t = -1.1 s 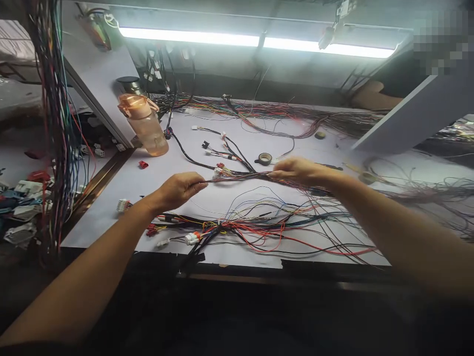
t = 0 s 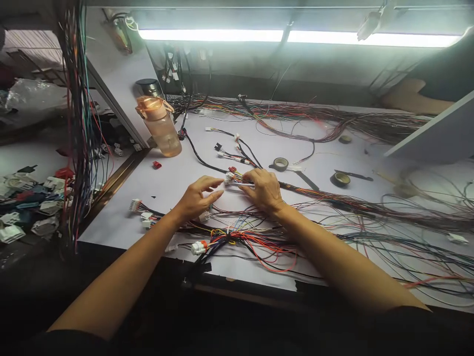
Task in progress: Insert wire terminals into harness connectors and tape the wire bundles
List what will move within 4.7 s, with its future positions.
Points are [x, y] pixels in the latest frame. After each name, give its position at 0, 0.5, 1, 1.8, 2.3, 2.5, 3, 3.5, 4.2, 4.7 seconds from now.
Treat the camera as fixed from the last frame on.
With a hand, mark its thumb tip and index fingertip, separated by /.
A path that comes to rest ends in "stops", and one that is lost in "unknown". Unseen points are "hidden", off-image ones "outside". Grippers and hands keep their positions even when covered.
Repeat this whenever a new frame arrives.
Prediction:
left hand: [222, 192]/[226, 181] [224, 194]/[229, 191] [226, 188]/[228, 187] [219, 200]/[219, 198] [223, 185]/[225, 182] [226, 179]/[224, 165] [232, 176]/[228, 184] [232, 178]/[230, 182] [233, 174]/[231, 176] [234, 185]/[232, 175]
right hand: [240, 186]/[242, 180] [238, 192]/[235, 191] [237, 194]/[237, 193] [242, 214]/[240, 202] [246, 208]/[242, 208] stops

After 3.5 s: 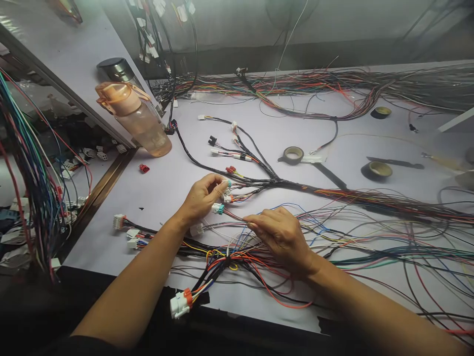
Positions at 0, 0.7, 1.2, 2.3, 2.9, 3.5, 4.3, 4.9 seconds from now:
small white and teal connector: [218, 209] [217, 211] [217, 212] [216, 213] [214, 204] [212, 204] stops
left hand: [229, 183]/[228, 186] [230, 179]/[228, 180] [232, 193]/[230, 178] [199, 191]/[201, 181] [201, 227]/[203, 227] [214, 208]/[220, 196] [208, 217]/[211, 218] [215, 208]/[215, 200]
right hand: [251, 225]/[244, 222] [250, 226]/[243, 224] [250, 226]/[243, 223] [249, 228]/[244, 226] [238, 208]/[240, 210] [244, 213]/[242, 213] [235, 232]/[238, 235] [233, 236]/[238, 239]

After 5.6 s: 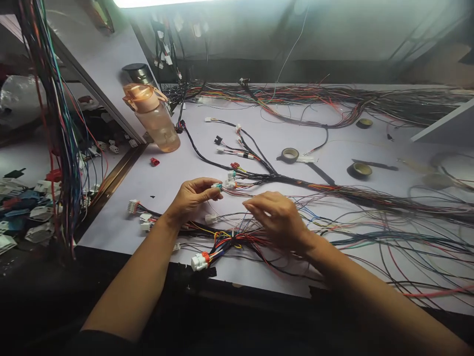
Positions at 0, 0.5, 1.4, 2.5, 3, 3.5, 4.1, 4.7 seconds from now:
small white and teal connector: [218, 186] [214, 186] [224, 195] [230, 197] stops
left hand: [220, 191]/[221, 184] [217, 189]/[217, 182] [226, 199]/[228, 195] [235, 201]/[234, 197] [235, 200]/[234, 195] [233, 199]/[234, 194] [232, 197]/[234, 191] [233, 201]/[235, 193]
right hand: [249, 207]/[245, 209] [291, 227]/[287, 228] [255, 222]/[254, 227] [292, 195]/[281, 193] [390, 150]/[365, 165] [400, 119]/[387, 117] [248, 190]/[243, 192] [247, 196]/[242, 196]

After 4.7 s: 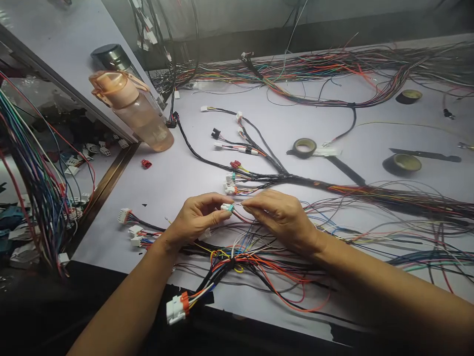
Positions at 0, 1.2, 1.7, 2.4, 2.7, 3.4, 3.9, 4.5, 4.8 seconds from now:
small white and teal connector: [227, 208] [232, 213] [226, 218] [228, 216] stops
left hand: [231, 215]/[233, 204] [230, 218]/[237, 216] [223, 185]/[224, 179] [234, 178]/[235, 172] [235, 186]/[233, 170] [235, 186]/[233, 172] [233, 184]/[232, 174] stops
right hand: [248, 208]/[241, 207] [243, 215]/[240, 216] [245, 215]/[240, 217] stops

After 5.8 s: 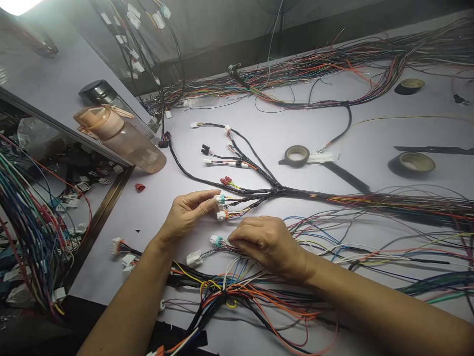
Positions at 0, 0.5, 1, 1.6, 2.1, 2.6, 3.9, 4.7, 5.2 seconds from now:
small white and teal connector: [216, 240] [215, 241] [215, 247] [213, 238] [210, 226] [219, 229] stops
left hand: [218, 202]/[219, 191] [218, 198]/[221, 193] [209, 204]/[213, 194] [217, 242]/[220, 235] [210, 231]/[213, 225] [215, 234]/[220, 227] [216, 235]/[218, 230] stops
right hand: [233, 241]/[231, 245] [233, 240]/[231, 244] [234, 243]/[229, 243] [236, 241]/[230, 240] [240, 228]/[234, 229] [244, 217]/[239, 219] [241, 223]/[234, 224] [242, 221]/[238, 223] [241, 221]/[238, 223]

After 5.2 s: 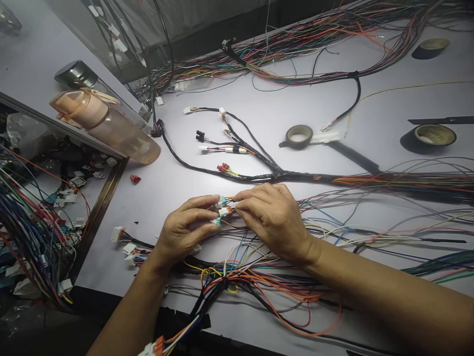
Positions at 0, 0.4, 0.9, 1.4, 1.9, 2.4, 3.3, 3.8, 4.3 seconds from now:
loose multicolored wire harness: [225, 277] [224, 279] [213, 298] [214, 295] [222, 292] stops
small white and teal connector: [216, 222] [216, 224] [203, 232] [203, 239] [210, 236] [211, 242] [216, 246] [217, 248] [208, 239]
left hand: [216, 226]/[219, 218] [216, 229]/[220, 220] [206, 241]/[208, 227] [208, 248]/[209, 232] [211, 246]/[213, 229] [214, 251]/[217, 235] [220, 259]/[221, 243] [220, 259]/[220, 244] [213, 251]/[212, 233]
right hand: [240, 208]/[236, 211] [240, 208]/[236, 211] [232, 254]/[227, 255] [229, 258]/[226, 259] [227, 253]/[230, 252] [231, 253]/[231, 251] [224, 255]/[229, 253] [230, 255]/[229, 256] [241, 261]/[242, 246]

